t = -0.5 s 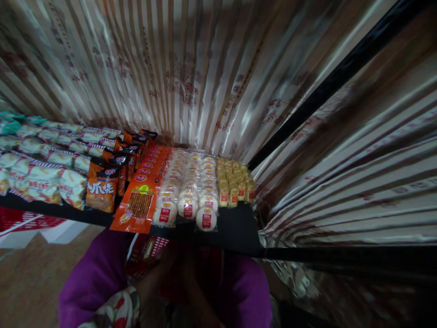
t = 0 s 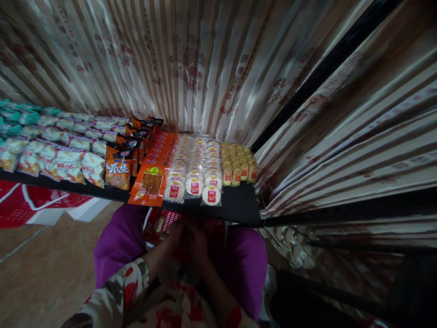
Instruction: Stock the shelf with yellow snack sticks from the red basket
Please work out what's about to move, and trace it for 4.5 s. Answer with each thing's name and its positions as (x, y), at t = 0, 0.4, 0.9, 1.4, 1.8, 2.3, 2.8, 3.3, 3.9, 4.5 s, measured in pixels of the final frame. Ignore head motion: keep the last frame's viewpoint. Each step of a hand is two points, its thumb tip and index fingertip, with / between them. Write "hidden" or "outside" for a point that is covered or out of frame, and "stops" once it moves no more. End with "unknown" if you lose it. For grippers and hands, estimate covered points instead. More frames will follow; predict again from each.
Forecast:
yellow snack stick pack with red label: hidden hidden (197, 231) (204, 230) (212, 226) (221, 225) (223, 225) (229, 222) (235, 218) (242, 206)
right hand: (190, 235)/(184, 226) (195, 237)/(188, 234) (207, 243)/(199, 237) (215, 241)/(209, 239) (220, 235)/(219, 233) (230, 228)/(234, 219) (238, 230)/(234, 228) (240, 227)/(241, 220) (249, 214)/(249, 205) (247, 211)/(252, 205)

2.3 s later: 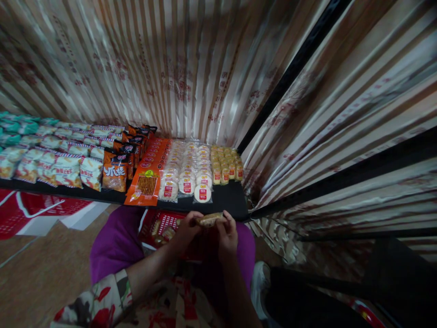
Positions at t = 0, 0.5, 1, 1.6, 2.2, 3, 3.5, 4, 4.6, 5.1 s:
yellow snack stick pack with red label: (211, 219) (213, 218) (218, 215) (223, 213) (229, 202) (233, 194) (235, 186) (235, 178) (233, 176) (231, 178)
left hand: (201, 230)/(202, 219) (205, 220)/(207, 217) (213, 214)/(212, 213) (221, 217)/(221, 212) (226, 208)/(225, 205) (225, 205)/(231, 201) (231, 195)/(233, 190) (230, 191)/(227, 183) stops
right hand: (219, 219)/(222, 213) (225, 221)/(222, 220) (228, 219)/(229, 213) (235, 207)/(236, 199) (234, 204)/(239, 200) (233, 198)/(239, 192) (234, 189)/(240, 184) (234, 182)/(239, 177) (234, 182)/(234, 179) (234, 185)/(234, 180)

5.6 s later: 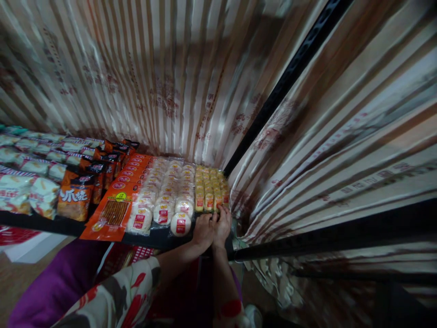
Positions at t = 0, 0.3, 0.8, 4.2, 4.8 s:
left hand: (210, 221)/(215, 218) (210, 225)/(213, 224) (201, 250)/(206, 247) (145, 259)/(150, 254) (151, 272)/(160, 262)
right hand: (218, 214)/(218, 206) (216, 222)/(216, 214) (203, 246)/(203, 236) unknown

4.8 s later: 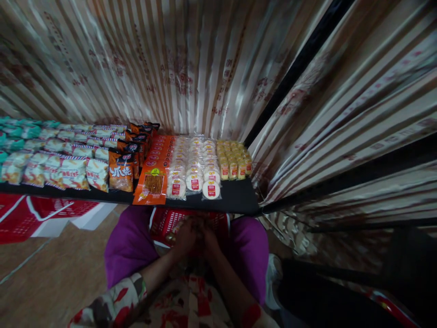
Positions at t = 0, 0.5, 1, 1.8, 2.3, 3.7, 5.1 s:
yellow snack stick pack with red label: hidden (201, 231) (208, 231) (215, 227) (219, 223) (244, 193) (252, 184)
left hand: (192, 228)/(198, 221) (193, 229)/(199, 224) (195, 233)/(203, 225) (203, 231)/(207, 224) (209, 222)/(211, 223) (233, 205)/(239, 200) (245, 185)/(249, 177)
right hand: (196, 221)/(194, 223) (202, 228)/(201, 226) (211, 227)/(208, 229) (226, 217)/(214, 230) (232, 215)/(223, 227) (241, 198)/(247, 194) (251, 188)/(257, 182)

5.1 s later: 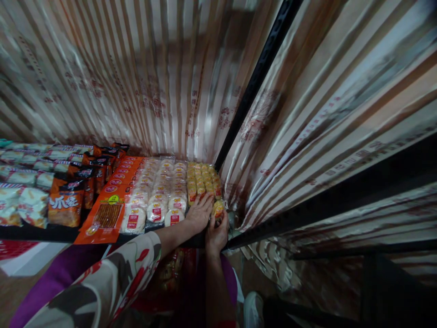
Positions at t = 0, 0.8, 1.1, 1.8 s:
yellow snack stick pack with red label: (218, 211) (195, 204) stops
left hand: (210, 213)/(215, 203) (194, 236)/(197, 218) (195, 230)/(197, 216) (198, 225)/(207, 215)
right hand: (215, 216)/(224, 209) (197, 216)/(199, 205) (197, 215)/(198, 204) (197, 218)/(198, 210)

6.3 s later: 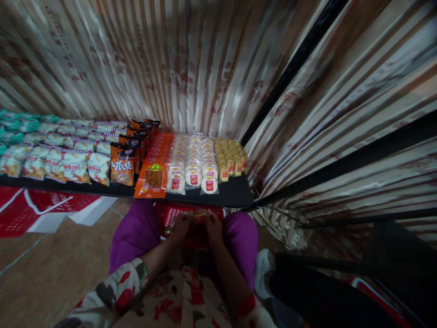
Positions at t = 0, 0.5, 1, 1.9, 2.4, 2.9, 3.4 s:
yellow snack stick pack with red label: (199, 216) (200, 217) (198, 216) (201, 221) (207, 210) (225, 201) (234, 187)
right hand: (207, 215)/(206, 212) (208, 215)/(205, 214) (206, 218)/(204, 216) (208, 222)/(203, 219) (209, 215)/(207, 209) (225, 207)/(225, 202) (235, 194)/(236, 188)

